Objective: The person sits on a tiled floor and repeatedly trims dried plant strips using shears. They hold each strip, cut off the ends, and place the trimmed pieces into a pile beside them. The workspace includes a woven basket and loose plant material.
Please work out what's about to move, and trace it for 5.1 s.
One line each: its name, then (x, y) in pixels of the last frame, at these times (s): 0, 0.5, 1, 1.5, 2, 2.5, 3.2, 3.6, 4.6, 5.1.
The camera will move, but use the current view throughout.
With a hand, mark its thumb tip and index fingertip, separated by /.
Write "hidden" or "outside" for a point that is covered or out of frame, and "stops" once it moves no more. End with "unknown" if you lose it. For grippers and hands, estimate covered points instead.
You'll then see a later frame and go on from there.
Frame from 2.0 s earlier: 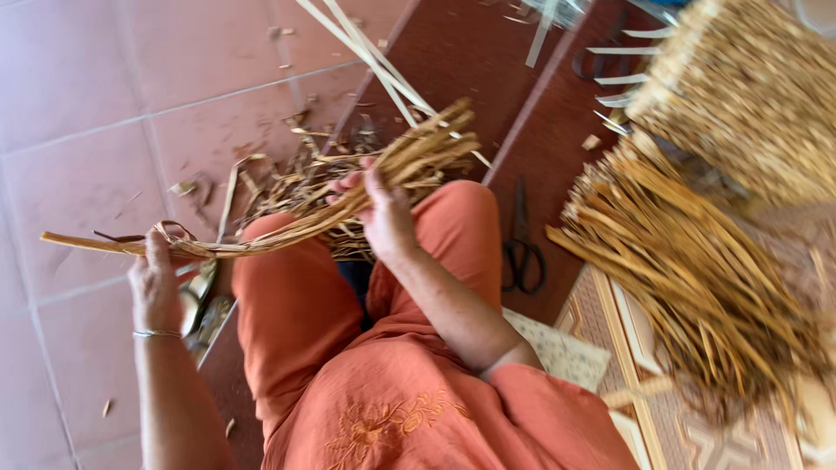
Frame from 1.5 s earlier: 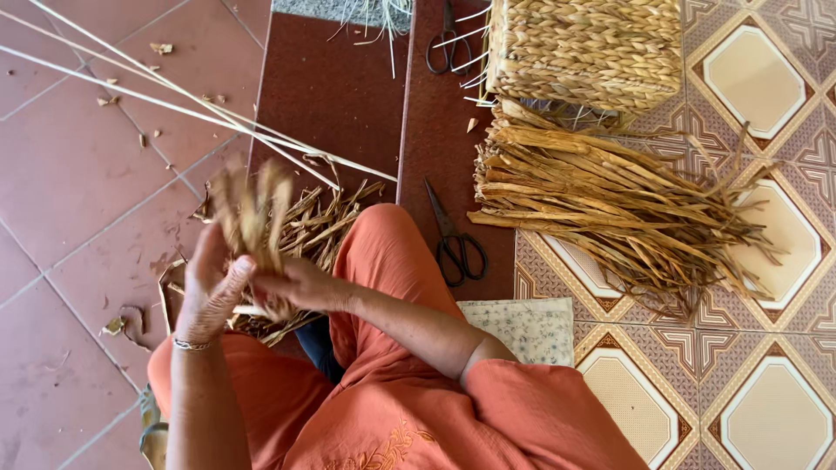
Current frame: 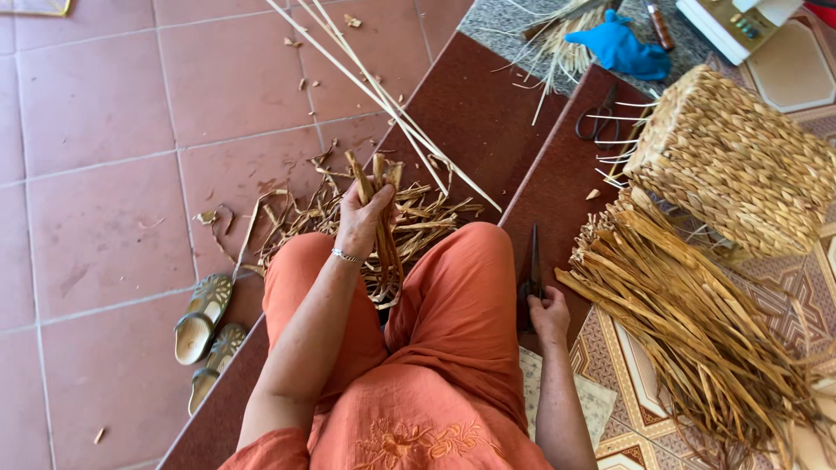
large black shears: (533, 283) (522, 254) (416, 250) (412, 245) (422, 251) (417, 249) (422, 248) (417, 252) (419, 268) (420, 271)
bundle of dried plant strips: (381, 225) (374, 224) (360, 232) (361, 237) (356, 248) (366, 253) (362, 257) (364, 260) (378, 236) (373, 247)
left hand: (388, 188)/(386, 187) (385, 193)/(382, 188) (376, 200)/(372, 198) (375, 205)/(374, 203) (363, 207)/(369, 202) (381, 219)/(385, 215) (377, 223)/(387, 213) (385, 229)/(388, 228) (384, 252)/(357, 191) (391, 233)/(391, 230)
right hand: (528, 294)/(547, 282) (523, 278)/(505, 250) (420, 267)/(410, 236) (405, 263)/(404, 242) (419, 271)/(416, 237) (417, 271)/(412, 237) (428, 267)/(410, 243) (423, 276)/(406, 247) (411, 294)/(415, 266) (417, 298)/(413, 265)

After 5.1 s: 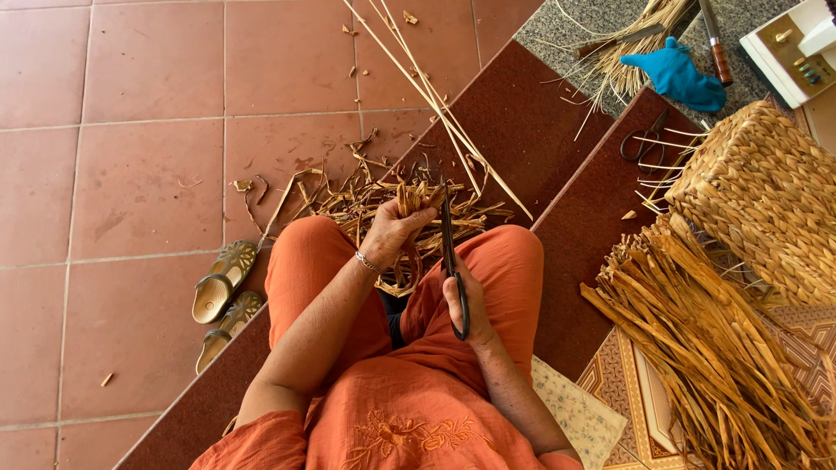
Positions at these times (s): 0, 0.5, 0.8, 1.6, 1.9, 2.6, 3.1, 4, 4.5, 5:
large black shears: (449, 257) (450, 254) (472, 250) hidden hidden (554, 281) stops
bundle of dried plant strips: (411, 222) (412, 224) (410, 221) (427, 197) (470, 222) (742, 327) hidden hidden hidden hidden
left hand: (431, 211)/(431, 210) (429, 217)/(434, 216) (430, 210)/(432, 221) (448, 186)/(442, 190) (478, 233)/(475, 209) (409, 230)/(401, 199) (418, 221)/(409, 199) (433, 218)/(426, 203) (430, 235)/(432, 215) (409, 238)/(413, 220)
right hand: (446, 276)/(446, 247) (449, 273)/(444, 249) (467, 262)/(464, 250) (520, 203)/(543, 187) (515, 237)/(535, 203) (803, 357)/(779, 348) unknown

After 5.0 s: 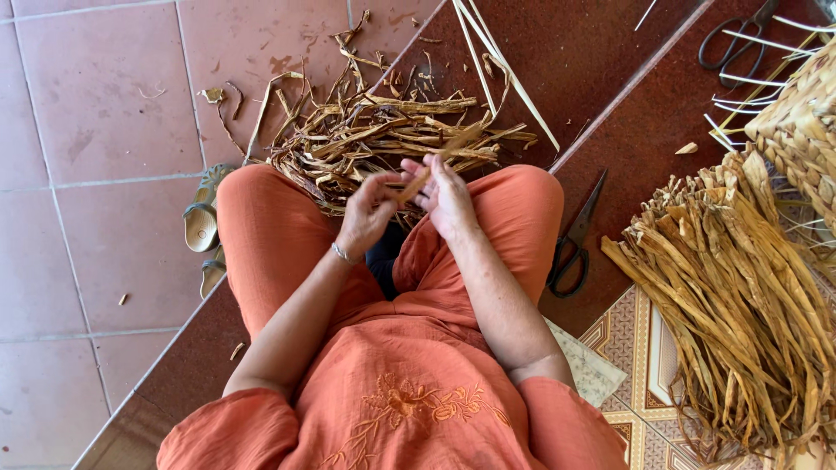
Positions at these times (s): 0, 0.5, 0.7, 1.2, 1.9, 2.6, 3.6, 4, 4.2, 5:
bundle of dried plant strips: (428, 172) (501, 186) (551, 199) (467, 204) (433, 178) (432, 187) (487, 173) (565, 155) (493, 199) (457, 191)
left hand: (393, 200)/(397, 176) (406, 215)/(402, 218) (398, 218)/(393, 217) (345, 165)/(344, 134) (390, 215)/(390, 207) (417, 191)/(407, 167) (426, 214)/(422, 220) (348, 206)/(349, 212) (334, 201)/(341, 181) (431, 117)/(435, 102)
right hand: (441, 154)/(421, 155) (605, 164)/(568, 162) (823, 187)/(778, 173) (550, 122)/(516, 119) (454, 123)/(436, 117) (428, 151)/(420, 143) (560, 109)/(544, 115) (776, 96)/(755, 93) (611, 132)/(588, 137) (518, 124)/(505, 122)

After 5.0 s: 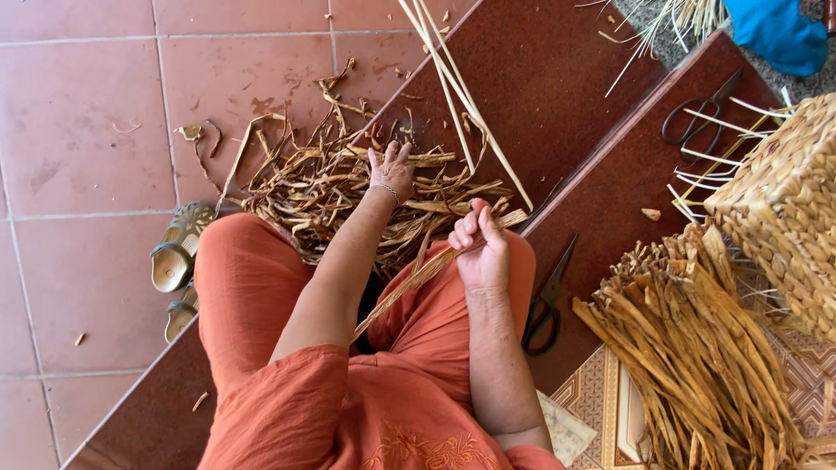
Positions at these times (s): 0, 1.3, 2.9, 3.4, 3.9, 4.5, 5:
bundle of dried plant strips: (428, 270) (411, 304) hidden (512, 417) (328, 301) (324, 280) (294, 298)
left hand: (408, 181)/(412, 165) (397, 266)/(400, 263) (332, 290)/(316, 248) (369, 316)/(438, 296) (274, 155)/(300, 162) (328, 159)/(353, 170) (352, 219)/(371, 228)
right hand: (489, 209)/(476, 206) (417, 276)/(422, 273) unknown

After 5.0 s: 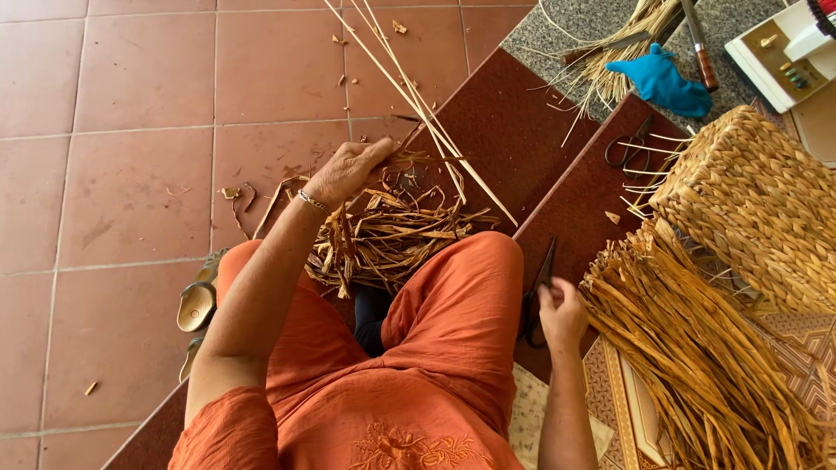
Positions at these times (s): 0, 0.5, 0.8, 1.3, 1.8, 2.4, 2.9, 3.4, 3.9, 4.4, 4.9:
large black shears: (538, 294) (540, 291) (542, 291) (491, 293) (419, 262) (427, 252) (554, 262) (543, 299) stops
bundle of dried plant strips: (342, 215) (349, 216) (346, 218) (343, 219) (359, 236) (355, 239) (327, 199) (325, 172) (327, 149) (395, 228) (417, 243)
left hand: (388, 145)/(398, 165) (391, 160)/(395, 170) (384, 169)/(385, 170) (374, 166)/(378, 163) (392, 198)/(397, 192) (382, 204)/(386, 203) (336, 153)/(348, 142) (324, 124)/(320, 139) (340, 163)/(323, 119) (267, 246)/(263, 234) (388, 243)/(384, 220)
right hand: (537, 288)/(551, 280) (525, 319)/(549, 303) (527, 316)/(557, 303) (512, 312)/(465, 295) (441, 277)/(406, 254) (427, 265)/(411, 259) (531, 272)/(545, 270) (534, 321)/(557, 304) (410, 264)/(361, 270) (450, 194)/(442, 185) (410, 253)/(396, 257)

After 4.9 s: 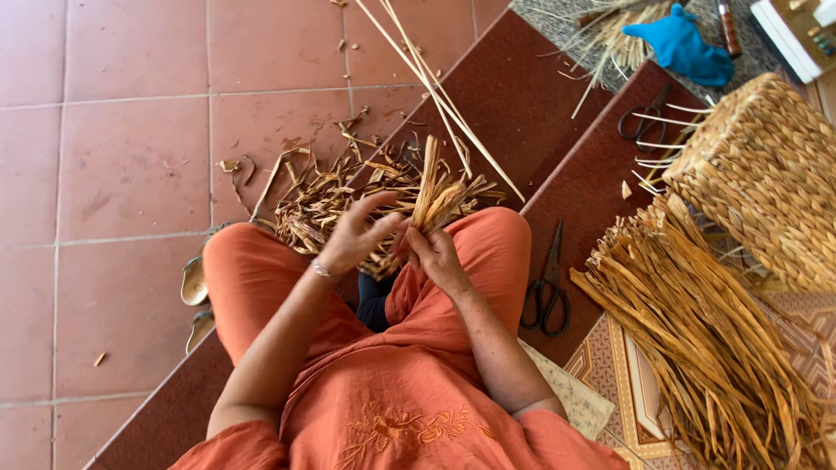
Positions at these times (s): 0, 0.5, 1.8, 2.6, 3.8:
large black shears: (549, 282) (549, 282) (549, 282) (549, 282) (451, 253)
bundle of dried plant strips: (421, 219) (420, 226) (439, 230) (410, 244) (360, 227)
left hand: (390, 220)/(386, 196) (412, 217)/(420, 209) (429, 249)/(428, 204) (419, 236)/(424, 235) (367, 216)/(366, 216)
right hand: (413, 230)/(399, 234) (413, 237)/(401, 252) (432, 235)/(437, 225) (485, 235)/(495, 214) (469, 264)/(435, 257)

